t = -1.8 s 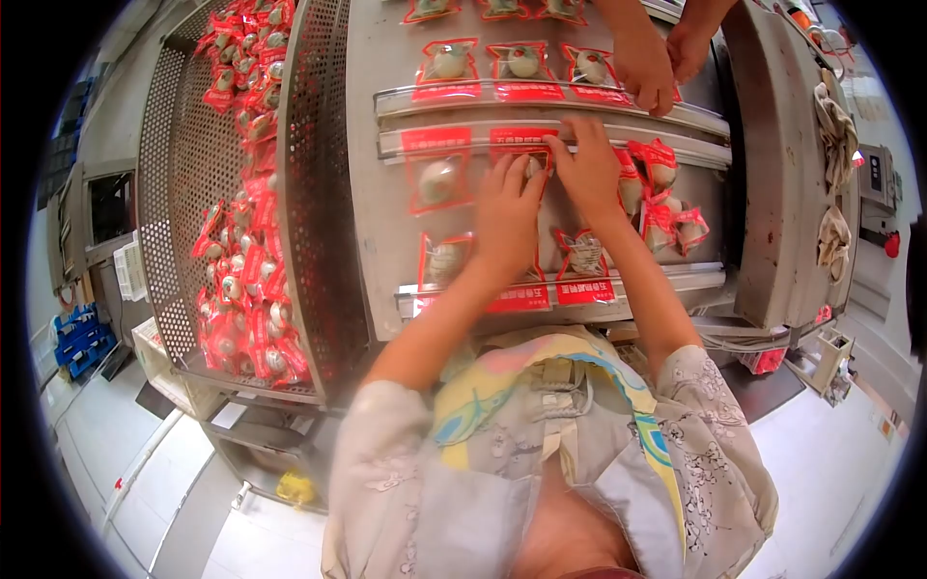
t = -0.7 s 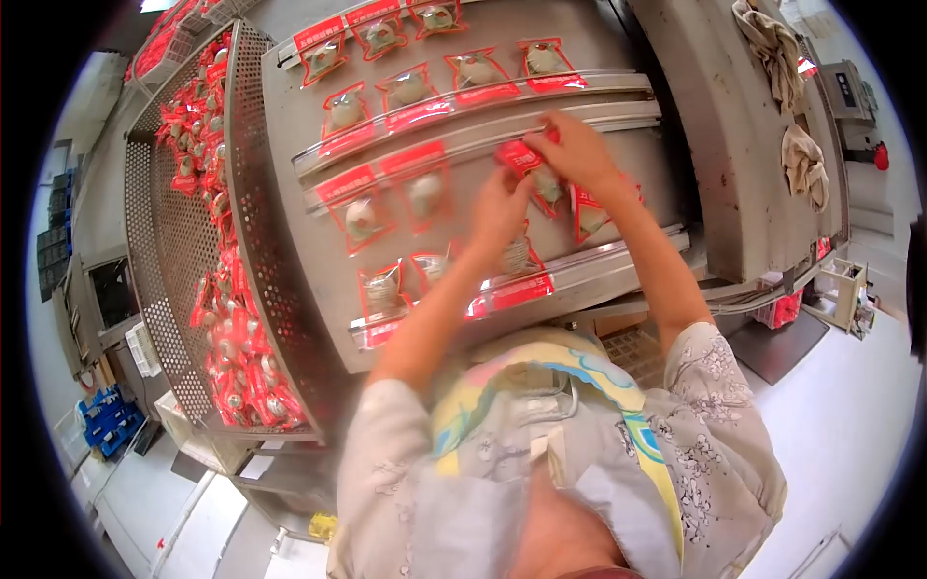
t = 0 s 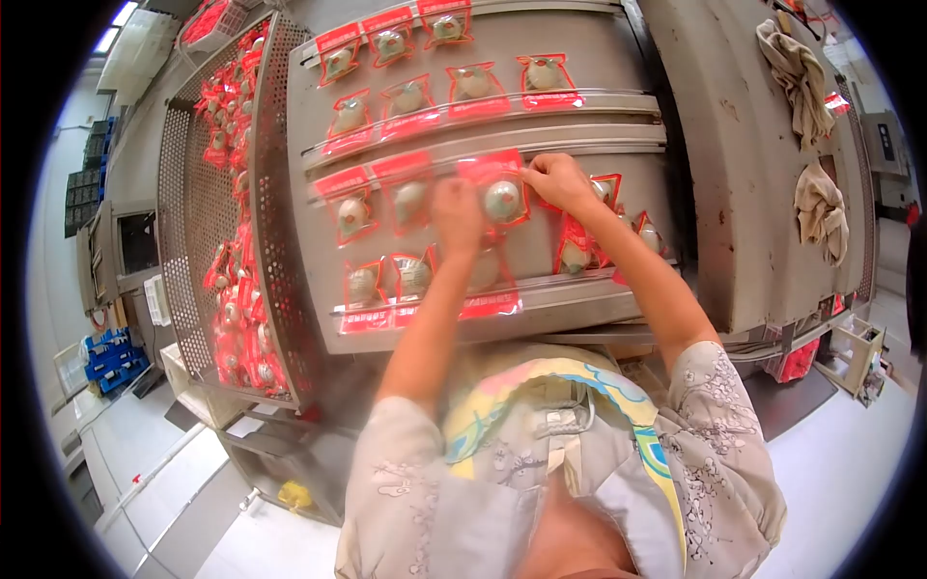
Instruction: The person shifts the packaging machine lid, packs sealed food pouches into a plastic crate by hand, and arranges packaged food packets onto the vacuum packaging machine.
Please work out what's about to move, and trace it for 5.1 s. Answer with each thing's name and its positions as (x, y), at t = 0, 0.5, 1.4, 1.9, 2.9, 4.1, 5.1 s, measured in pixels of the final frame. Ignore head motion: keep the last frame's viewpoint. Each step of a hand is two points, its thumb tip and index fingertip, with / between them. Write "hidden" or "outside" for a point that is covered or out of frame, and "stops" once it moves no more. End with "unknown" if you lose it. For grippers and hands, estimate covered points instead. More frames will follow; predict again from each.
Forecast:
red and clear egg packet: (500, 193) (500, 185) (473, 174) stops
red and clear egg packet: hidden hidden (563, 202) (569, 157) (550, 172) (542, 167) (542, 167)
red and clear egg packet: hidden hidden hidden hidden hidden (605, 216) (622, 186)
left hand: (463, 180)/(463, 184) (467, 181)/(470, 184) (493, 189)/(489, 169) (558, 173)/(545, 155) (518, 173)/(518, 168) (508, 132)/(499, 118) (599, 169)/(592, 175)
right hand: (521, 172)/(531, 181) (518, 161)/(526, 171) (567, 178)/(570, 172) (588, 149)/(581, 157) (569, 157)/(570, 171) (624, 202)/(625, 201) (645, 173)/(640, 183)

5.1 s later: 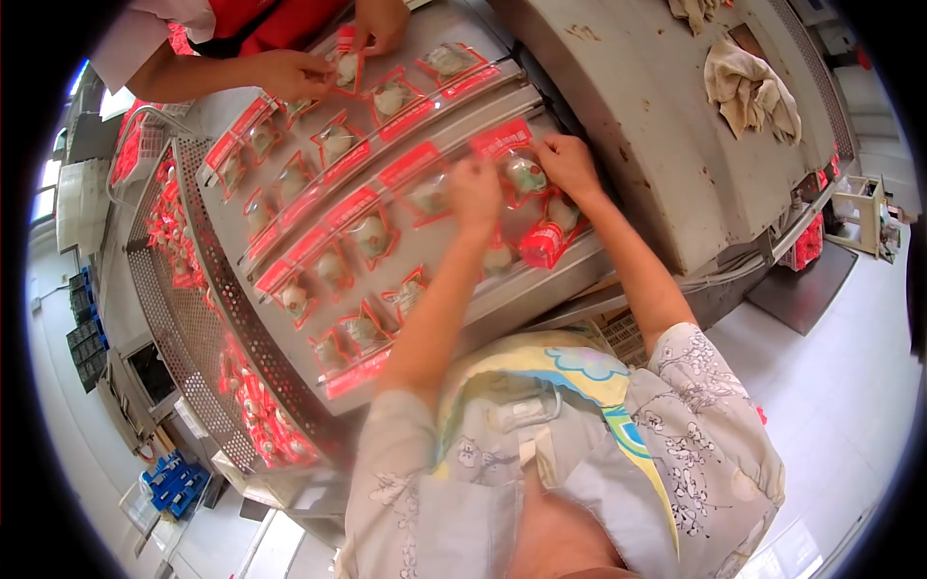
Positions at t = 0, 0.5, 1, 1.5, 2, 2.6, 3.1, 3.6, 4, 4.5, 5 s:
red and clear egg packet: (517, 165) (502, 151) (487, 155) stops
red and clear egg packet: (495, 255) (495, 255) (495, 255) (454, 273) (475, 273) (467, 247) (468, 251) (470, 265) (469, 271) (466, 278) (466, 278)
red and clear egg packet: (550, 233) (550, 233) (550, 233) (550, 233) (550, 233) (550, 233) (550, 233) (550, 233) (550, 215) (566, 220) (541, 212)
left hand: (485, 160)/(484, 168) (475, 159)/(482, 161) (484, 248)/(461, 218) (436, 271)/(436, 276) (456, 282)/(460, 282) (460, 294)/(445, 276) (459, 294)/(440, 266) (455, 297)/(448, 285) (493, 320)/(493, 301) (557, 231)/(552, 227) (530, 259)/(518, 239)
right hand: (531, 143)/(534, 153) (510, 126)/(518, 142) (474, 126)/(486, 114) (474, 303)/(481, 325) (478, 277)/(484, 291) (490, 267)/(507, 259) (496, 268)/(507, 258) (501, 270)/(507, 262) (545, 251)/(557, 206) (587, 239)/(585, 247) (570, 225)/(577, 225)

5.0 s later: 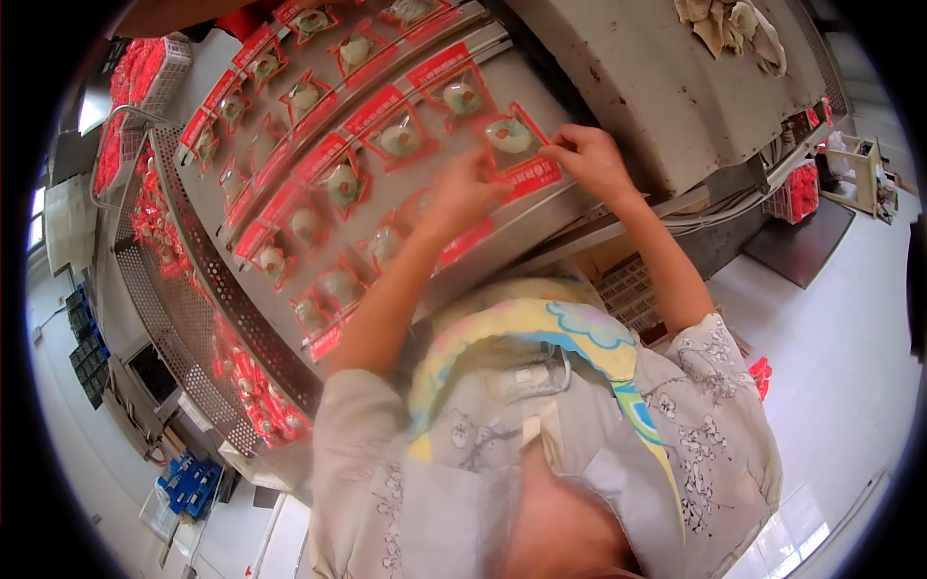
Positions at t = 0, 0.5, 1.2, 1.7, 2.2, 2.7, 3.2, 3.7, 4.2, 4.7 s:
red and clear egg packet: (517, 148) (508, 154) (515, 164) (524, 171) stops
left hand: (505, 190)/(492, 171) (496, 184)/(468, 156) (523, 206)/(525, 182) (518, 200)/(514, 177) (408, 150)/(400, 125) (403, 162)/(399, 136) (312, 232)/(289, 216) (298, 247)/(284, 230) (316, 269)/(281, 258) (565, 243)/(535, 224)
right hand: (544, 150)/(553, 151) (533, 159)/(542, 151) (533, 158)/(540, 156) (461, 118)/(443, 93) (439, 51)/(435, 24) (373, 104)/(369, 88) (308, 159)/(302, 144) (279, 192)/(280, 183) (387, 200)/(342, 178) (821, 177)/(820, 152)

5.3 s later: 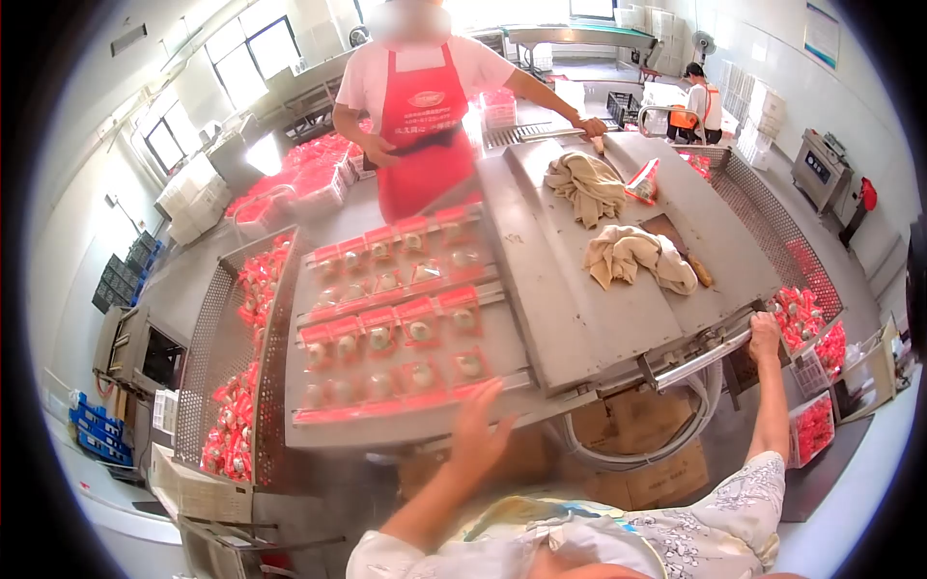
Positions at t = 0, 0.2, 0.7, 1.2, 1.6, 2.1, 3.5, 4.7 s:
steel vacuum machine lid: (623, 249) (621, 240) (491, 227) (402, 300) (409, 335) (445, 326) (510, 259) (510, 259)
bunch of sealed red egg pouches: hidden hidden hidden (659, 323) (659, 323) (659, 323) (676, 315) (767, 282)
left hand: (515, 415)/(503, 387) (623, 427)/(627, 387) (589, 440)/(546, 406) (366, 463)/(344, 453) (362, 459)/(354, 458) (455, 457)/(417, 427) (656, 291)/(648, 297) (774, 284)/(770, 261)
right hand: (756, 327)/(755, 325) (760, 326)/(760, 325) (708, 349)/(713, 345) (466, 452)/(472, 441) (451, 458)/(455, 454) (496, 471)/(491, 447) (695, 275)/(681, 291) (772, 275)/(775, 275)

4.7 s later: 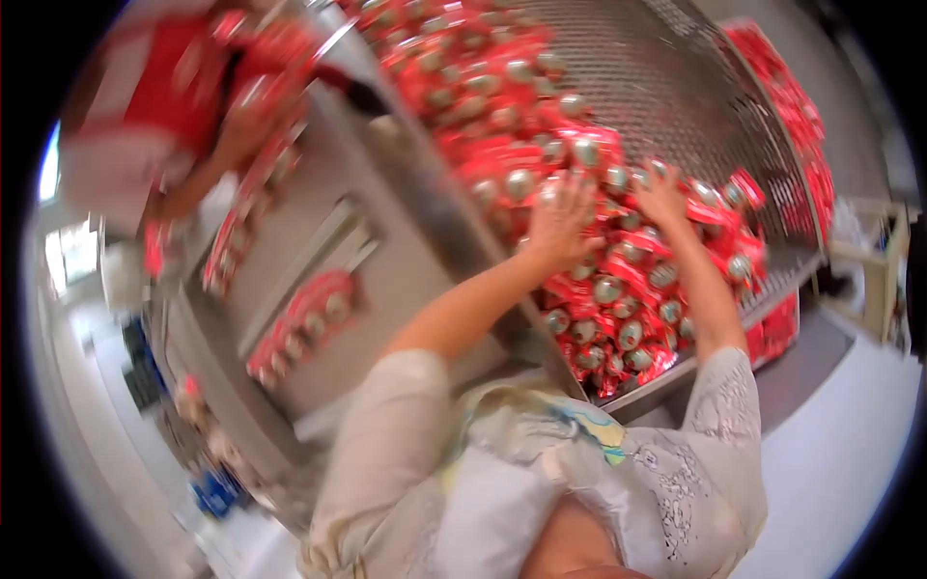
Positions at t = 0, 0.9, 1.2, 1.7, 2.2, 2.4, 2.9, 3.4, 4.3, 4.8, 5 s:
bunch of sealed red egg pouches: (304, 327) (306, 329) (309, 338) (341, 336) (638, 216) (639, 216) (629, 221) (629, 221) hidden hidden hidden
left hand: (602, 243)/(592, 185) (284, 360)/(262, 367) (271, 385)/(275, 375) (302, 365)/(316, 344) (616, 279)/(604, 233) (640, 274)/(631, 223) (632, 253)/(610, 219) (600, 340)/(600, 298) (525, 532)/(548, 530) (465, 572)/outside (463, 571)/outside
right hand: (631, 177)/(652, 160) (304, 353)/(296, 334) (311, 361)/(303, 331) (312, 354)/(311, 355) (683, 232)/(705, 210) (690, 208)/(710, 194) (673, 204)/(691, 197) (605, 381)/(621, 370) (507, 567)/(517, 571) outside (501, 576)/outside

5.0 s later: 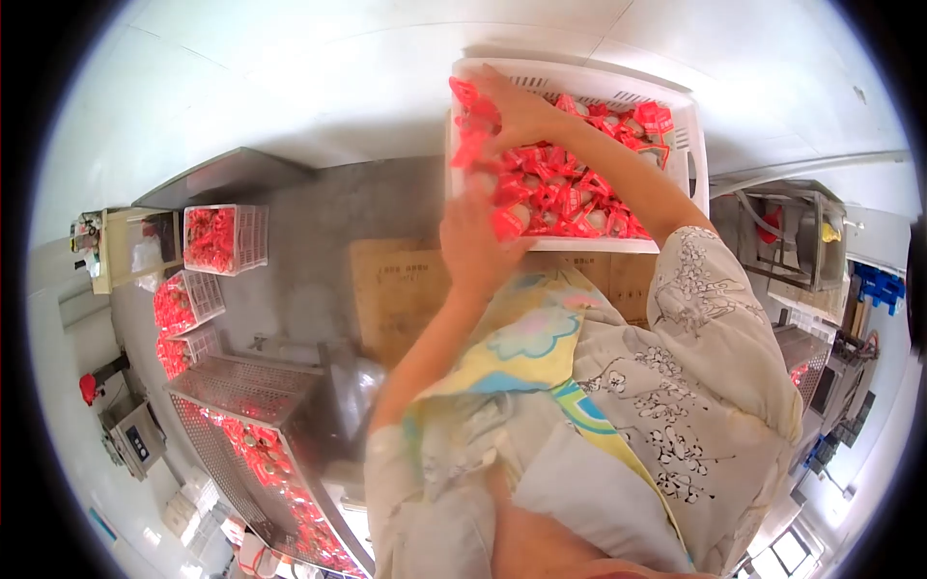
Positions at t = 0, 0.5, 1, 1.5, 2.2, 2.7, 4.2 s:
bunch of unsealed red egg packets: (485, 152) (497, 159) (583, 171) (554, 161) (582, 140) (348, 281) (447, 561)
left hand: (529, 238)/(476, 183) (521, 220)/(485, 181) (512, 199)/(511, 182) (519, 201)/(509, 181) (510, 157)/(500, 146) (334, 340)/(326, 336) (476, 558)/(471, 575)
right hand: (483, 150)/(469, 75) (481, 126)/(475, 104) (634, 135)/(628, 115) (565, 140)/(562, 108) (620, 122)/(616, 107) (347, 235)/(327, 235) (412, 570)/(414, 568)

